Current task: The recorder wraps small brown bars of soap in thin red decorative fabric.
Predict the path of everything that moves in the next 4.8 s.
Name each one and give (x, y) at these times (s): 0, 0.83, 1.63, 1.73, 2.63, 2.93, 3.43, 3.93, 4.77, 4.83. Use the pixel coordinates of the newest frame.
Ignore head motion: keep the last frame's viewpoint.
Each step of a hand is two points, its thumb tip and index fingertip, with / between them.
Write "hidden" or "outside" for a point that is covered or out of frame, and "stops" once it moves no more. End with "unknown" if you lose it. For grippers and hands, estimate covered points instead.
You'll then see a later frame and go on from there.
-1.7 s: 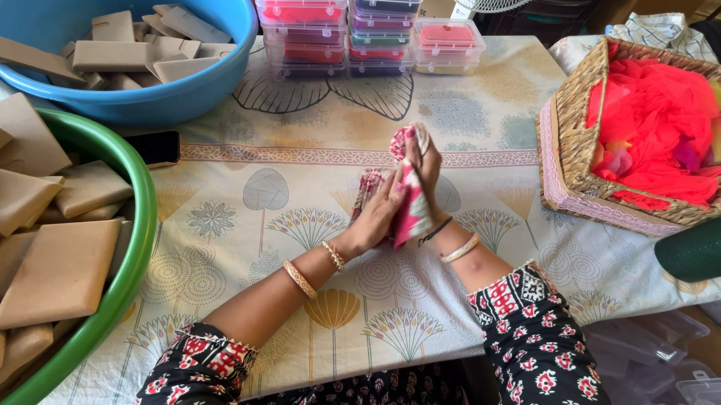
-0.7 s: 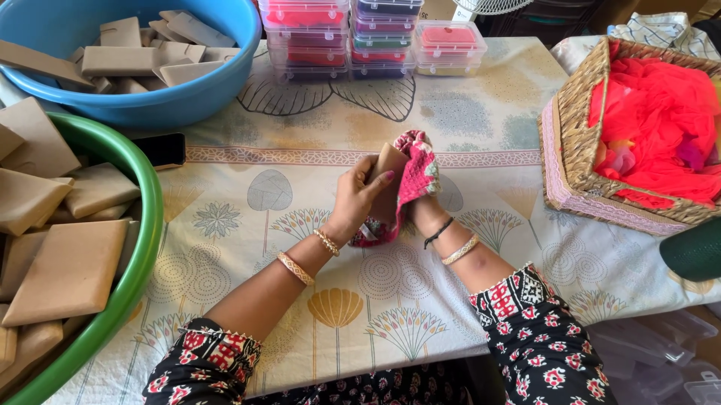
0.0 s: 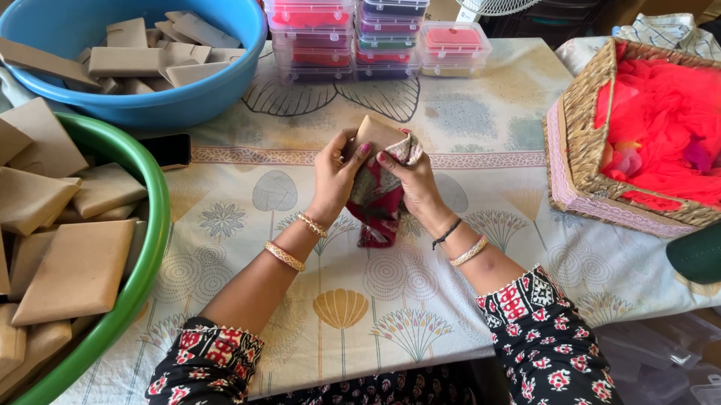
pink and green patterned cloth: (383, 189) (391, 188) (379, 196) (378, 196) (394, 178) (385, 174) (408, 190) (370, 203) (379, 196) (377, 196)
brown rectangular soap bar: (377, 144) (381, 154) (372, 142) (370, 139) (377, 184) (384, 182) (396, 179) (359, 150) (369, 179) (369, 178)
left hand: (370, 147)/(364, 133) (386, 165)/(379, 153) (367, 144)/(355, 141) (369, 146)/(361, 128) (374, 169)/(377, 154) (356, 166)/(374, 153) (408, 191)/(402, 178) (357, 143)/(332, 114) (364, 150)/(378, 133) (367, 153)/(385, 138)
right hand: (383, 158)/(388, 136) (419, 133)/(396, 140) (371, 175)/(378, 143) (372, 174)/(380, 146) (389, 157)/(380, 147) (358, 188)/(363, 153) (416, 131)/(409, 147) (390, 152)/(356, 152) (368, 167)/(368, 153) (366, 176)/(373, 150)

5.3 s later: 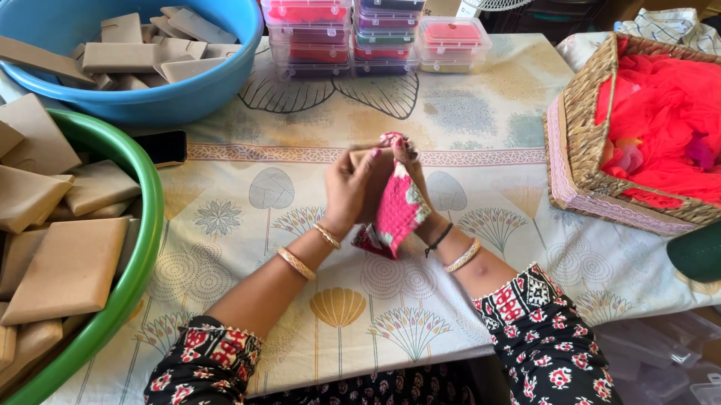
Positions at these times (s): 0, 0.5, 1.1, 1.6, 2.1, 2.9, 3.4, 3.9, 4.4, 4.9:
pink and green patterned cloth: (398, 202) (403, 224) (395, 220) (369, 213) (359, 204) (370, 213) (362, 223) (421, 185) (414, 177) (396, 190)
brown rectangular soap bar: (373, 174) (384, 178) (365, 170) (351, 165) (334, 160) (350, 171) (355, 163) (404, 166) (383, 172) (372, 154)
left hand: (377, 155)/(382, 144) (398, 177)/(384, 142) (380, 161)/(370, 125) (344, 137)/(359, 122) (318, 120)/(343, 109) (332, 126)/(352, 125) (339, 131)/(351, 126) (409, 183)/(408, 158) (373, 168)/(375, 146) (370, 159)/(366, 156)
right hand: (402, 141)/(383, 151) (353, 211)/(360, 164) (364, 181)/(364, 157) (361, 180)/(359, 164) (342, 193)/(344, 165) (371, 174)/(364, 182) (353, 176)/(356, 160) (425, 127)/(434, 131) (449, 118)/(431, 119) (399, 135)/(395, 133)

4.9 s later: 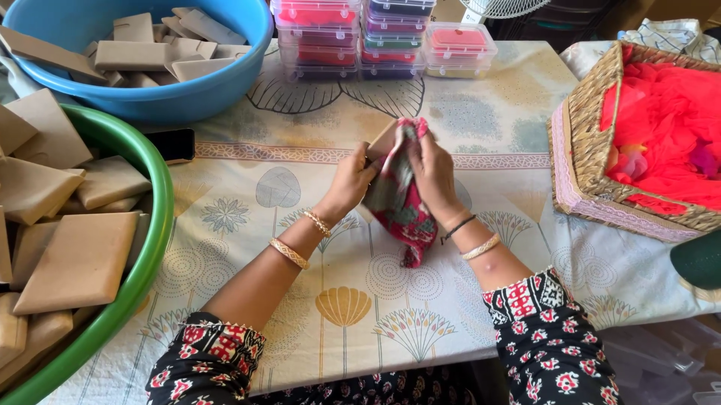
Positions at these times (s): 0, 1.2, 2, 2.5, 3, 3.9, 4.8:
pink and green patterned cloth: (404, 194) (417, 196) (422, 184) (426, 191) (424, 193) (360, 220) (378, 195)
brown rectangular soap bar: (381, 158) (394, 155) (351, 182) stops
brown rectangular soap bar: hidden hidden outside outside outside hidden (377, 228)
left hand: (379, 163)/(375, 159) (385, 162)/(385, 169) (358, 142)/(341, 136) (70, 187)/(26, 178) outside (391, 155)/(379, 138) (387, 166)/(393, 169)
right hand: (409, 139)/(405, 137) (445, 128)/(441, 140) (455, 128)/(440, 136) (455, 133)/(439, 143) (450, 140)/(440, 144) (390, 168)/(370, 147) (387, 189)/(380, 178)

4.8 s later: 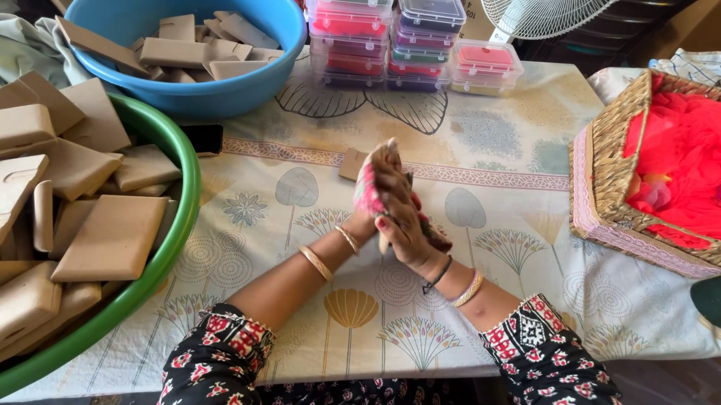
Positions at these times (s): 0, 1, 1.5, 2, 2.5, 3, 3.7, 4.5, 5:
pink and green patterned cloth: (389, 197) (427, 193) (419, 176) (431, 201) (425, 197) (427, 198) (416, 200) (395, 201) (425, 218)
brown rectangular soap bar: (385, 231) (403, 193) (391, 186) (400, 179) (370, 161) (374, 163) (390, 211) hidden hidden
left hand: (399, 172)/(405, 175) (397, 166)/(410, 158) (381, 159)/(400, 161) (389, 161)/(396, 166) (351, 141)/(357, 155) (358, 140)/(361, 156) (392, 165)/(390, 163) (435, 198)/(433, 174) (417, 190)/(422, 158)
right hand: (398, 192)/(392, 182) (412, 165)/(412, 158) (404, 175)/(397, 154) (421, 158)/(417, 155) (400, 179)/(394, 172) (405, 180)/(398, 175) (389, 183)/(394, 156) (409, 188)/(399, 180) (408, 195)/(423, 166)

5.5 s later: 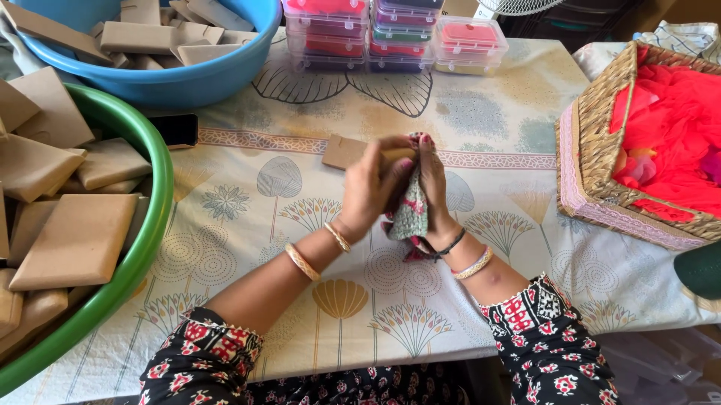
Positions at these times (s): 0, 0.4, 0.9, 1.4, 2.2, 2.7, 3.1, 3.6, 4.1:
pink and green patterned cloth: (410, 208) (398, 216) (405, 213) (410, 219) (423, 188) (408, 216) (397, 209) (402, 209) (460, 209)
brown rectangular soap bar: (394, 166) (376, 168) (358, 192) (363, 190) (380, 172) (377, 170) (374, 168) (370, 165) (360, 157)
left hand: (406, 164)/(403, 139) (391, 154)/(371, 120) (438, 208)/(437, 166) (431, 215)/(445, 191) (372, 159)/(379, 148) (392, 170)/(412, 182) (387, 162)/(403, 161) (363, 154)/(368, 145) (363, 158)/(380, 124)
right hand: (429, 142)/(401, 151) (403, 158)/(369, 161) (405, 191)/(381, 175) (390, 183)/(365, 169) (441, 122)/(434, 116) (405, 143)/(399, 159) (402, 145)/(389, 152) (393, 143)/(395, 156) (449, 135)/(463, 132)

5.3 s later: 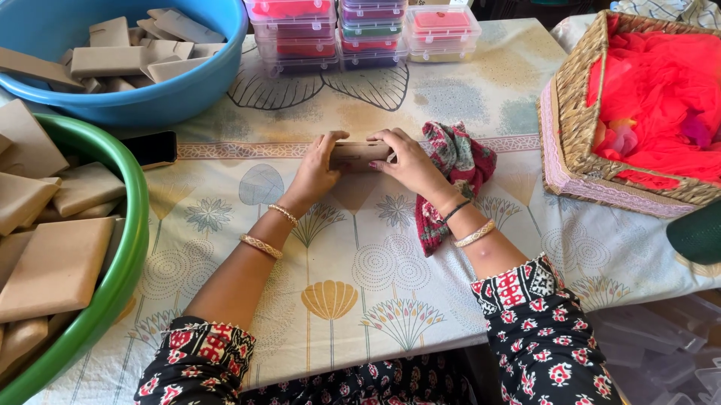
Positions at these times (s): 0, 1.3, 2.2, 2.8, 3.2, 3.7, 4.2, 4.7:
pink and green patterned cloth: (453, 178) (446, 197) (386, 174) (389, 162) (372, 181) (481, 141) (501, 163) (508, 170)
brown rectangular soap bar: (358, 162) (359, 170) (347, 173) (361, 145) (356, 135) (359, 170) stops
brown rectangular soap bar: (360, 150) (361, 158) (351, 162) (363, 140) (353, 130) (354, 162) (346, 163) (348, 165)
left hand: (338, 170)/(347, 136) (356, 170)/(346, 145) (365, 171)/(359, 158) (367, 158)/(359, 146) (357, 150)/(347, 135) (355, 162)/(347, 145) (343, 163)/(335, 146) (338, 156)/(330, 144)
right hand: (371, 163)/(370, 137) (436, 190)/(432, 148) (366, 149)/(371, 143) (414, 130)/(383, 130) (376, 154)/(355, 170) (480, 139)/(499, 135) (494, 135)/(496, 133) (509, 79)/(506, 89)

